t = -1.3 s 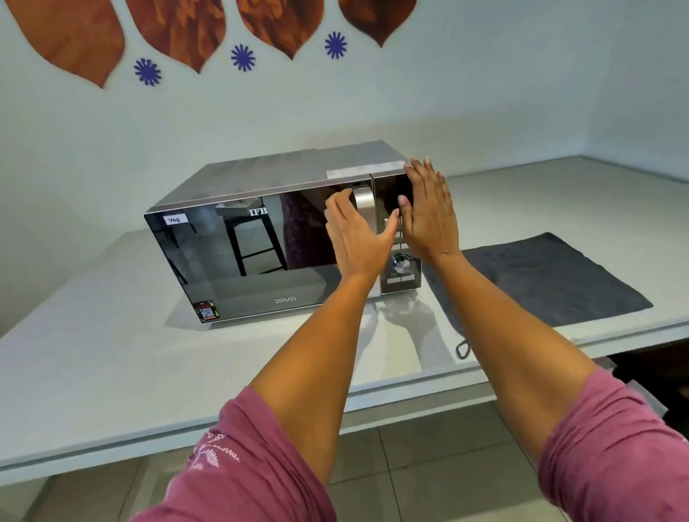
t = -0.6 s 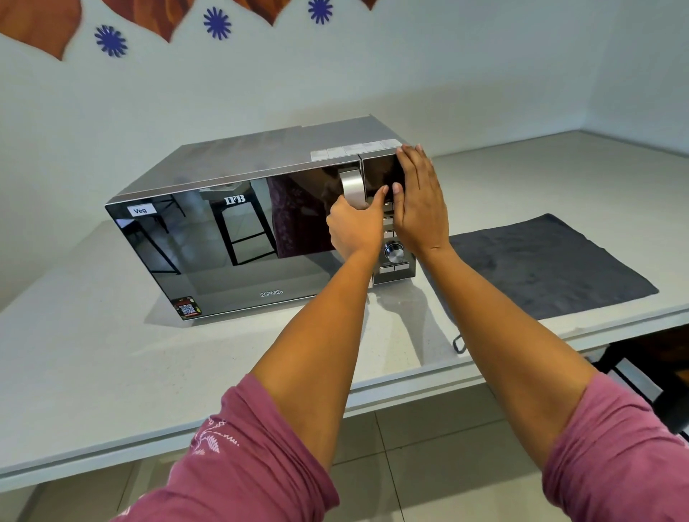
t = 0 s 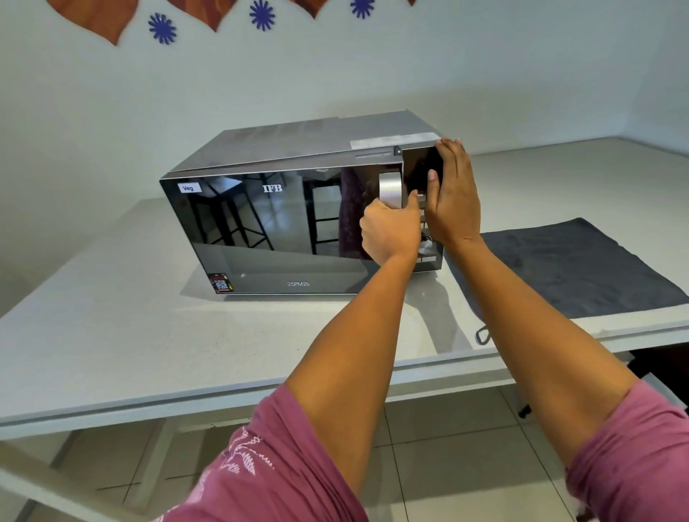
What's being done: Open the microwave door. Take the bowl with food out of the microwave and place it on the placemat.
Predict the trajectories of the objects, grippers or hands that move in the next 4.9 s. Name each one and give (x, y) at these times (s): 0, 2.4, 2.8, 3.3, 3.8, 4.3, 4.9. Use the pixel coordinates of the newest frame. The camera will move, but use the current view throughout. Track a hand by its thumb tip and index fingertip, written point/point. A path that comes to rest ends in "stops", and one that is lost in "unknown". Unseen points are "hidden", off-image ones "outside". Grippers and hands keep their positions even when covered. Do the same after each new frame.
microwave door: (289, 230) hidden (152, 313) (124, 321) stops

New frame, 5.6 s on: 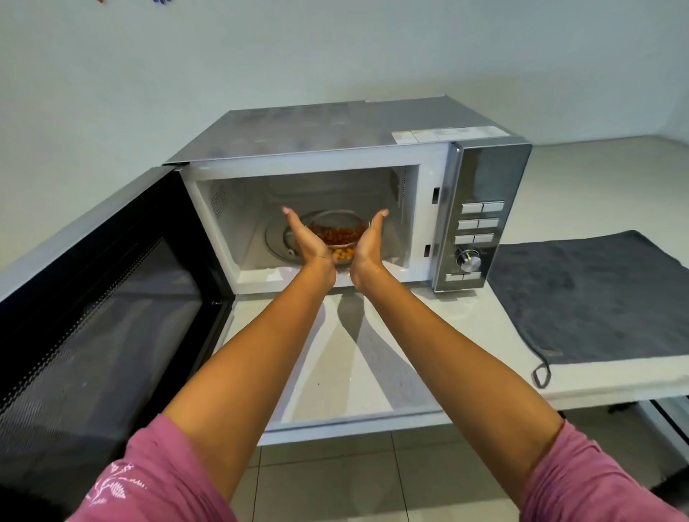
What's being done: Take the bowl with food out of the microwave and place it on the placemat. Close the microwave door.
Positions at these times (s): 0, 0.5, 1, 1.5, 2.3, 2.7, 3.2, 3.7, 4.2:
glass bowl with food: (337, 238) (405, 287) (533, 306) (608, 291) (615, 271) stops
left hand: (289, 209)/(302, 217) (354, 249)/(386, 258) (494, 264)/(513, 275) (574, 248)/(579, 264) (586, 237)/(592, 252) (581, 231)/(566, 224) (491, 232)/(484, 222) (308, 223)/(272, 194) (139, 276)/(23, 244)
right hand: (385, 212)/(361, 224) (458, 271)/(427, 274) (597, 302)/(558, 298) outside/(631, 284) outside/(637, 261) (688, 239)/(685, 234) (561, 197)/(571, 174) (381, 187)/(380, 155) (195, 217)/(177, 188)

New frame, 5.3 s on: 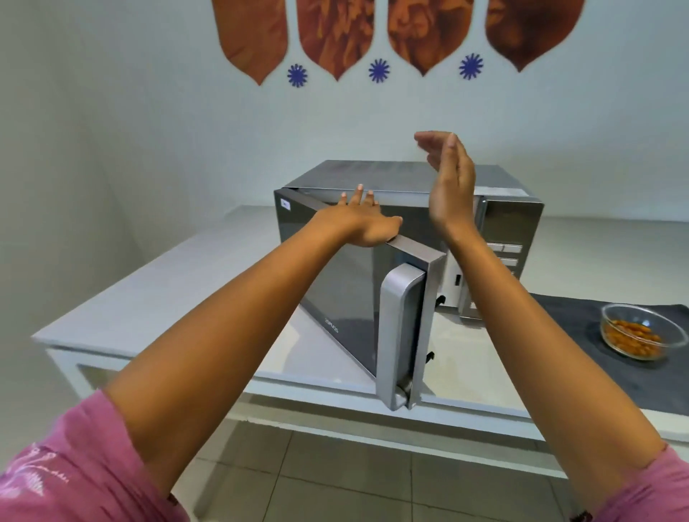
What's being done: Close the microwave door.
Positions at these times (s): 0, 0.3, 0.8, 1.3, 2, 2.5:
microwave door: (344, 291) (361, 273) (364, 255) (366, 251) stops
left hand: (395, 220)/(373, 199) (428, 205)/(415, 187) (436, 192)/(423, 174) (437, 188)/(423, 171) (436, 185)/(418, 167) (431, 192)/(415, 164)
right hand: (448, 146)/(417, 146) (457, 156)/(439, 174) (448, 176)/(472, 182) (450, 169)/(468, 195) (458, 171)/(468, 193) (450, 184)/(468, 180)

